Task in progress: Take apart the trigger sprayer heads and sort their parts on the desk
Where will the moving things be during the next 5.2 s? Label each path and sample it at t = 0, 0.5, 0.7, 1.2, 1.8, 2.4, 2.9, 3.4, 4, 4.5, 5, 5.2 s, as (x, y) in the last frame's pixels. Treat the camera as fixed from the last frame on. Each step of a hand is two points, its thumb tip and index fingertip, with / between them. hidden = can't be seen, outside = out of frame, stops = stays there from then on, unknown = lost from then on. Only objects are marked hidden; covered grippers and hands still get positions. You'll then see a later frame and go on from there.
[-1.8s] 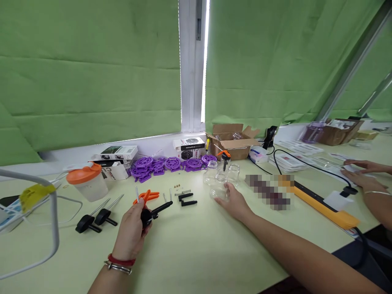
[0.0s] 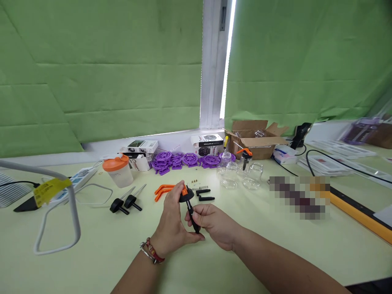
black pump tube: (194, 222) (192, 223) (191, 218) (188, 214) (188, 214) (188, 214) (189, 215) (189, 214) (190, 216) (191, 217) (192, 219) (194, 219)
left hand: (202, 236)/(182, 184) (198, 231)/(185, 189) (198, 226)/(185, 192) (191, 218)/(186, 202) (191, 218)/(186, 203) (192, 218)/(185, 203) (192, 219)/(185, 203) (192, 221)/(186, 203) (194, 220)/(188, 201) (195, 221)/(188, 201) (198, 225)/(188, 200) (202, 229)/(187, 193)
right hand: (191, 213)/(188, 222) (193, 212)/(185, 218) (192, 211)/(188, 217) (194, 218)/(188, 206) (194, 219)/(187, 210) (197, 217)/(186, 211) (197, 216)/(186, 213) (195, 211)/(190, 216) (189, 210)/(195, 216) (189, 209)/(194, 216) (189, 210)/(193, 214) (190, 209)/(194, 213)

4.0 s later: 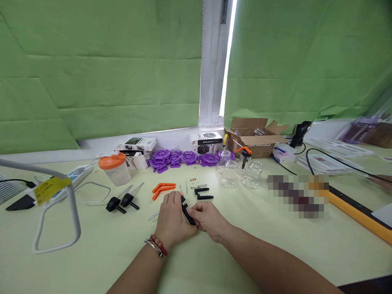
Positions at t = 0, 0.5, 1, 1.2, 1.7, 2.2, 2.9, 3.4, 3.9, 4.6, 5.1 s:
black sprayer cap with metal nozzle: (183, 199) (183, 200) (183, 199) (184, 199) (184, 198) (184, 198) (183, 197) (181, 199) (159, 190) (153, 189) (155, 188)
black pump tube: (189, 216) (189, 216) (190, 218) (192, 218) (192, 216) (191, 214) (190, 213) (188, 213) (171, 198) (170, 198) (174, 199)
left hand: (192, 220)/(186, 200) (193, 220)/(186, 201) (196, 224)/(187, 199) (200, 229)/(186, 192) (198, 222)/(186, 189) (197, 221)/(186, 191) (196, 220)/(184, 190) (194, 220)/(184, 193) (180, 202)/(161, 182) (177, 201)/(164, 187) (180, 203)/(168, 188)
right hand: (187, 209)/(193, 215) (187, 208)/(193, 216) (187, 210)/(192, 213) (188, 208)/(192, 212) (188, 207)/(192, 212) (191, 208)/(194, 212) (192, 206)/(195, 215) (195, 211)/(198, 219) (188, 223)/(184, 216) (180, 227)/(175, 234) (203, 181)/(202, 183)

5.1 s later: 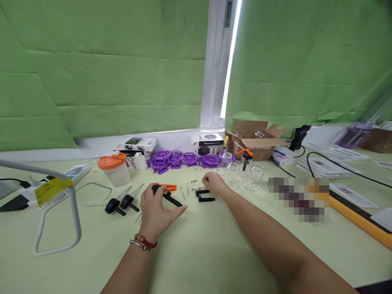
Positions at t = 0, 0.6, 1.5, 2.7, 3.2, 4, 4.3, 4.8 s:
black sprayer cap with metal nozzle: (156, 189) (161, 191) (171, 201) (169, 204) stops
black pump tube: (175, 202) (180, 205) (207, 212) (213, 204) (210, 204) (205, 204) (208, 205) (208, 205)
left hand: (182, 205)/(169, 189) (187, 210)/(175, 191) (181, 209)/(183, 196) (208, 221)/(211, 220) (203, 217)/(207, 223) (191, 209)/(192, 202) (186, 203)/(183, 195) (189, 206)/(187, 195)
right hand: (204, 182)/(203, 185) (195, 183)/(198, 194) (206, 215)/(204, 213) (215, 207)/(213, 204) (211, 207)/(208, 205) (207, 207)/(202, 206) (195, 219)/(194, 223) (200, 209)/(194, 208)

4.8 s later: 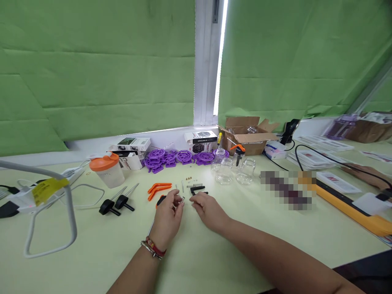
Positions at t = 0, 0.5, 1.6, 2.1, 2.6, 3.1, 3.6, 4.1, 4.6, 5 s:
black sprayer cap with metal nozzle: (161, 201) (161, 201) (161, 201) (163, 201) (175, 201) (185, 203) (184, 209) (192, 213) (192, 218) (192, 217)
orange trigger lever: (162, 211) (162, 211) (162, 211) (161, 217) (178, 222) (185, 220) (184, 226) (192, 225) (194, 233) (194, 231)
left hand: (182, 203)/(181, 192) (185, 205)/(183, 193) (160, 195)/(161, 189) (166, 203)/(167, 191) (181, 209)/(180, 193) (184, 200)/(187, 201) (184, 199)/(182, 206) (165, 193)/(163, 202) (176, 188)/(174, 185) (178, 186)/(177, 187)
right hand: (194, 205)/(188, 204) (206, 186)/(201, 187) (192, 178)/(191, 175) (194, 175)/(192, 174) (187, 200)/(188, 202) (189, 202)/(189, 208) (185, 207)/(183, 196) (190, 208)/(190, 208) (188, 214)/(187, 212) (189, 212)/(188, 210)

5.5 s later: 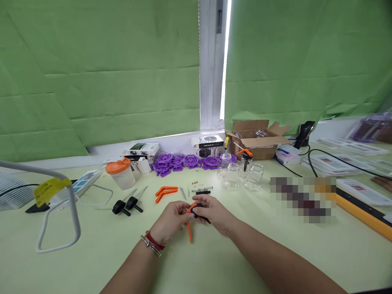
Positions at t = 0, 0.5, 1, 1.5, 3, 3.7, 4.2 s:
black sprayer cap with metal nozzle: (197, 211) (201, 196) (201, 198) (201, 196) (141, 200) stops
orange trigger lever: (189, 225) (157, 205) (170, 202) (172, 200) (165, 193) stops
left hand: (197, 212)/(194, 212) (159, 198)/(157, 200) (169, 198)/(164, 199) (165, 203)/(169, 204) (144, 198)/(141, 202) (145, 197)/(142, 202) (143, 197)/(138, 206)
right hand: (195, 211)/(193, 201) (205, 197)/(206, 192) (203, 201)/(204, 195) (203, 195)/(205, 192) (241, 170)/(243, 165) (243, 155)/(249, 151) (242, 154)/(246, 149)

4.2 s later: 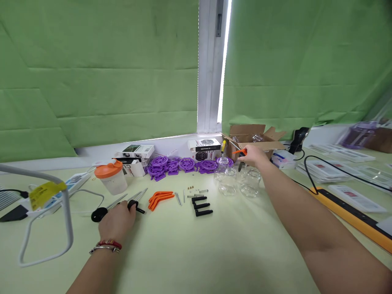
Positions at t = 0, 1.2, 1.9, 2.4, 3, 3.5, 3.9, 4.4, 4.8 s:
clear plastic bottle: (240, 171) (194, 233) (184, 211) (190, 208) (193, 211) (191, 217) (189, 213) (192, 208) (253, 181)
sprayer head with orange trigger: (242, 153) (200, 208) (162, 190) (165, 193) (164, 211) (167, 209) (165, 209) (160, 205) (150, 203)
left hand: (135, 204)/(130, 213) (200, 240)/(196, 226) (182, 233)/(181, 196) (189, 225)/(182, 198) (169, 218)/(170, 203) (172, 206)/(175, 208) (170, 201)/(176, 199) (164, 197)/(168, 205) (150, 193)/(152, 200)
right hand: (240, 158)/(244, 154) (202, 214)/(200, 200) (199, 231)/(193, 208) (198, 219)/(192, 199) (198, 223)/(197, 200) (197, 234)/(196, 202) (198, 218)/(198, 197) (204, 229)/(196, 201) (246, 201)/(259, 178)

